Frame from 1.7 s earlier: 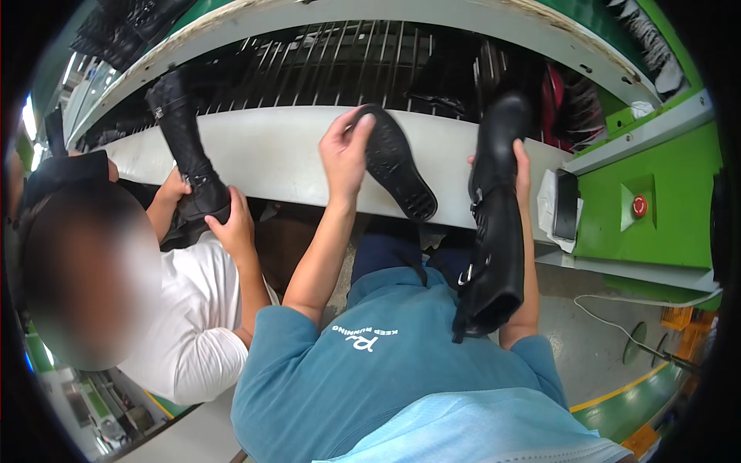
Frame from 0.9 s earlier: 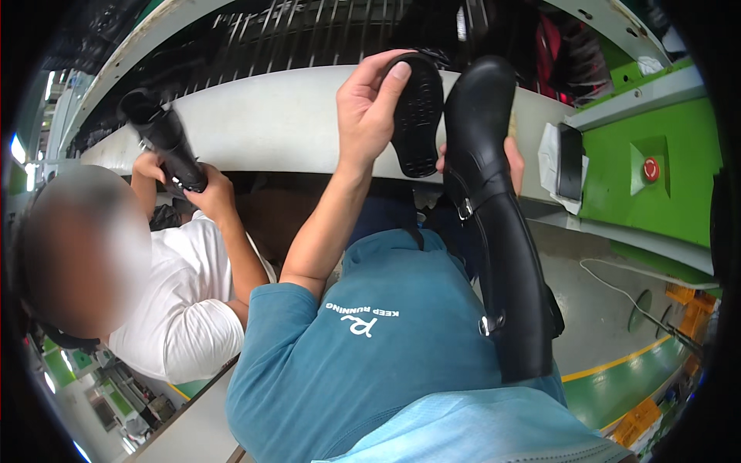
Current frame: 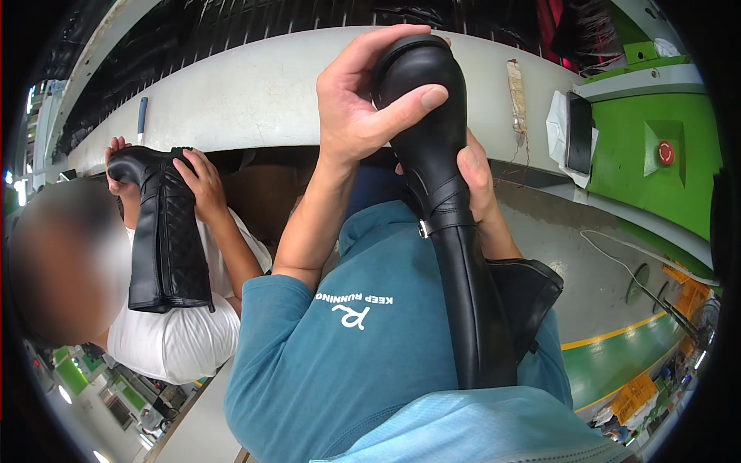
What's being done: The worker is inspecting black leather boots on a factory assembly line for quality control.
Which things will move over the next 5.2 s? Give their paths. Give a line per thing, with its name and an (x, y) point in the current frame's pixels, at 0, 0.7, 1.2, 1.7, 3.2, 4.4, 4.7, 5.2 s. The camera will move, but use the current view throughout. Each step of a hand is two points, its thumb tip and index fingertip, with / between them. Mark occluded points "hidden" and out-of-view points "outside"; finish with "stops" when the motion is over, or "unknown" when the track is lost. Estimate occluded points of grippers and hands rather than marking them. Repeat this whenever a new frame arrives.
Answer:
black quilted leather boot: (452, 214) (457, 211) (455, 213) (450, 221) (473, 198) (469, 119) (457, 111) (456, 115)
black rubber boot sole: (411, 42) (419, 44) (419, 46) (405, 55) (445, 104) (445, 197) (451, 173) (432, 175)
left hand: (444, 94)/(421, 30) (450, 96)/(430, 33) (450, 105)/(426, 41) (438, 105)/(417, 50) (415, 151)/(415, 102) (393, 206)/(397, 146) (408, 191)/(408, 144) (431, 188)/(426, 150)
right hand: (470, 148)/(416, 115) (468, 149)/(420, 109) (470, 153)/(421, 113) (461, 153)/(417, 117) (491, 162)/(476, 127) (512, 127)/(503, 147) (501, 124)/(509, 113) (448, 181)/(456, 159)

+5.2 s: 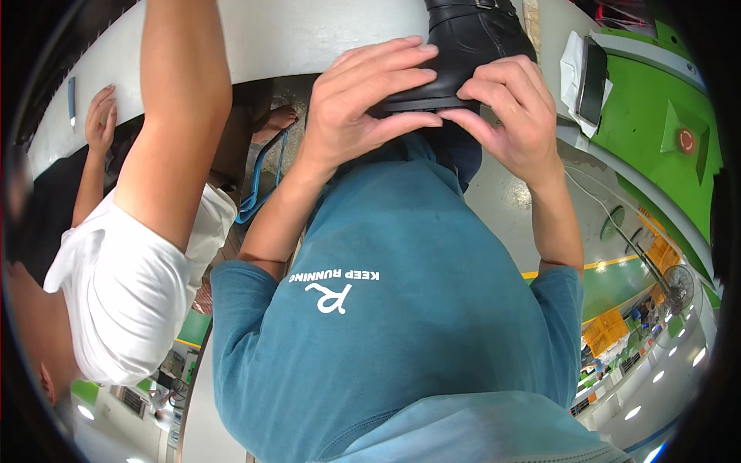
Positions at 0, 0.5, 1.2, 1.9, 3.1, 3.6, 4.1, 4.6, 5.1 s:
black quilted leather boot: (469, 35) (470, 33) (484, 22) outside outside outside (449, 29) outside (406, 16)
black rubber boot sole: (434, 105) (443, 106) (467, 92) (554, 107) (571, 30) (579, 44) (573, 94) (413, 63) (419, 66)
left hand: (430, 120)/(428, 74) (443, 119)/(432, 77) (417, 96)/(395, 59) (509, 101)/(547, 58) (469, 49)/outside (480, 56)/outside (481, 96)/(486, 5) (346, 27)/(347, 13) (431, 72)/(399, 30)
right hand: (452, 113)/(468, 88) (457, 112)/(475, 89) (511, 9)/(520, 8) unknown

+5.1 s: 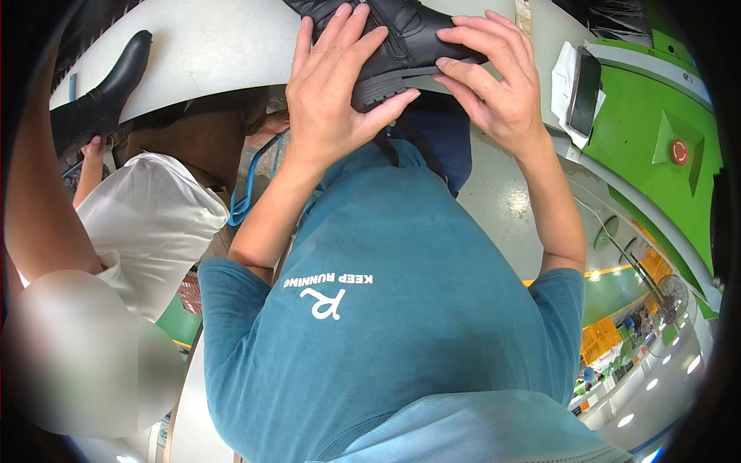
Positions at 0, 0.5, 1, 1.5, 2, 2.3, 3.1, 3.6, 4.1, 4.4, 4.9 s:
black quilted leather boot: (394, 29) (411, 29) (390, 14) outside outside (354, 2) (352, 1) outside outside (239, 16) (205, 8)
black rubber boot sole: (405, 81) (416, 74) (431, 68) (472, 73) (334, 70) (337, 67) (354, 64) (358, 59) (374, 124) (415, 11) (364, 40)
left hand: (418, 87)/(384, 44) (420, 69)/(401, 42) (417, 68)/(394, 46) (439, 88)/(409, 13) (318, 80)/(232, 21) (328, 83)/(290, 33) (350, 67)/(319, 30) (342, 63)/(319, 33) (341, 79)/(306, 46) (367, 62)/(340, 38) (280, 41)/(256, 28)
right hand: (440, 78)/(444, 53) (442, 77)/(460, 31) (455, 80)/(473, 25) (493, 85)/outside (422, 88)/(430, 16) (380, 66)/(384, 37) (377, 69)/(375, 21) outside (402, 36)/(448, 4) (357, 67)/(375, 9) (422, 29)/(428, 20)

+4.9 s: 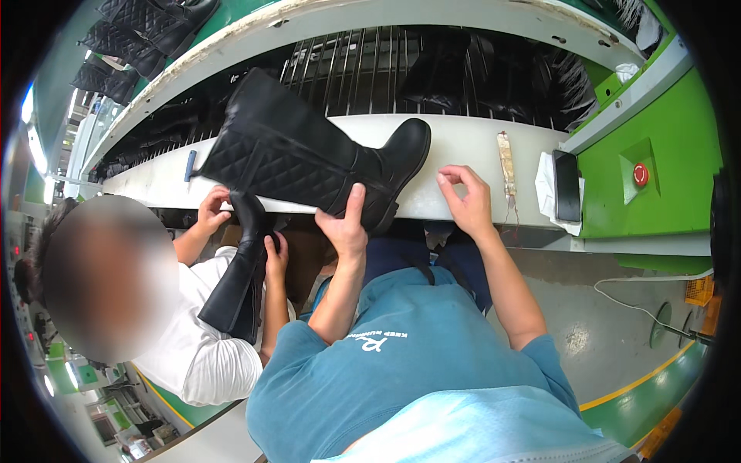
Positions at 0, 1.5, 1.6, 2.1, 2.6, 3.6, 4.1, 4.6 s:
black quilted leather boot: (434, 72) (434, 72) (434, 72) (434, 73) (405, 82) (457, 144) (449, 138) (443, 140)
left hand: (358, 185)/(345, 175) (432, 135)/(432, 129) (427, 130)/(426, 125) (428, 126)/(427, 123) (438, 135)/(408, 105) (442, 151)/(423, 120) (420, 136)/(407, 113) (400, 170)/(384, 122)
right hand: (440, 178)/(444, 170) (440, 171)/(443, 162) (438, 141)/(445, 127) (436, 96)/(446, 86) (419, 89)/(432, 99) (477, 120)/(459, 133) (463, 106)/(461, 123) (517, 96)/(520, 100)

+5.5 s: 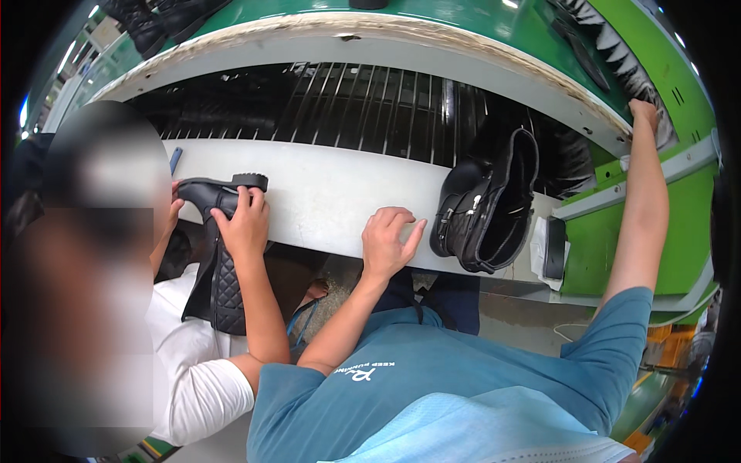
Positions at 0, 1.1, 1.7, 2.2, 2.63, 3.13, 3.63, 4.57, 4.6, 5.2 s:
black quilted leather boot: (486, 208) (473, 189) (455, 276) (440, 271) (465, 280) (481, 287) (458, 319) (446, 324) stops
black rubber boot sole: hidden (383, 172) (401, 218) (401, 218) (402, 216) (419, 210) (461, 183) (447, 184) stops
left hand: (416, 222)/(408, 222) (356, 200)/(352, 196) (460, 192)/(428, 154) (455, 169)/(434, 157) (424, 144)/(410, 139) (419, 154)/(413, 147) (457, 182)/(464, 168) (381, 185)/(460, 180) (383, 186)/(459, 181) (372, 207)/(468, 198)
right hand: (624, 95)/(636, 103) (521, 102)/(471, 105) (475, 308)/(478, 303) (473, 206)/(450, 196) (475, 203)/(434, 205) (497, 217)/(445, 227) (497, 262)/(453, 231) (477, 260)/(441, 239) stops

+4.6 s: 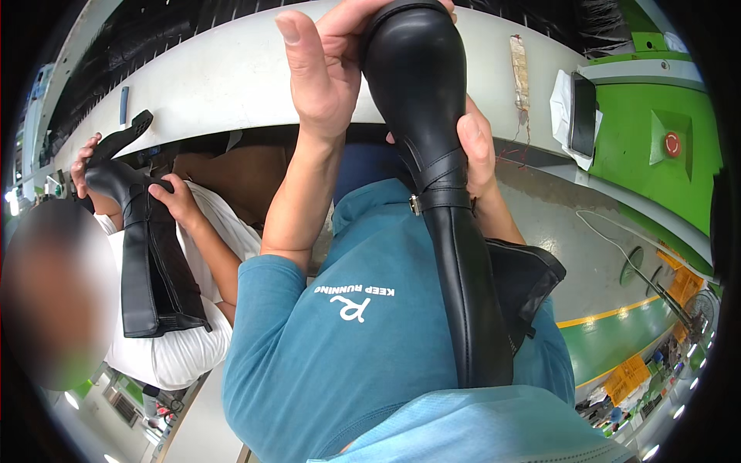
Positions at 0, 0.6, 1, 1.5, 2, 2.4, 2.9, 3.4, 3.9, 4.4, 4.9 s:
black quilted leather boot: (446, 197) (446, 199) (445, 198) (450, 202) (452, 210) (452, 220) (446, 208) (481, 172) (483, 167) (491, 57) (442, 71)
black rubber boot sole: (403, 6) (403, 8) (405, 10) (406, 14) (408, 22) (408, 25) (360, 25) (440, 68) (434, 64) (442, 149) (448, 131)
left hand: (253, 27)/outside (241, 61)/(415, 10) (287, 29)/outside (435, 74)/outside (436, 74)/(430, 6) (451, 84)/(427, 22) (386, 82)/(336, 11) (411, 124)/(401, 69) (407, 119)/(397, 70) (394, 160)/(383, 86) (400, 151)/(379, 117)
right hand: (464, 115)/(416, 86) (464, 119)/(411, 90) (462, 118)/(412, 91) (466, 121)/(412, 94) (470, 124)/(414, 96) (469, 133)/(413, 98) (437, 152)/(456, 110) (501, 119)/(488, 92) (504, 107)/(485, 79) (516, 71)/(509, 46) (484, 59)/(490, 52)

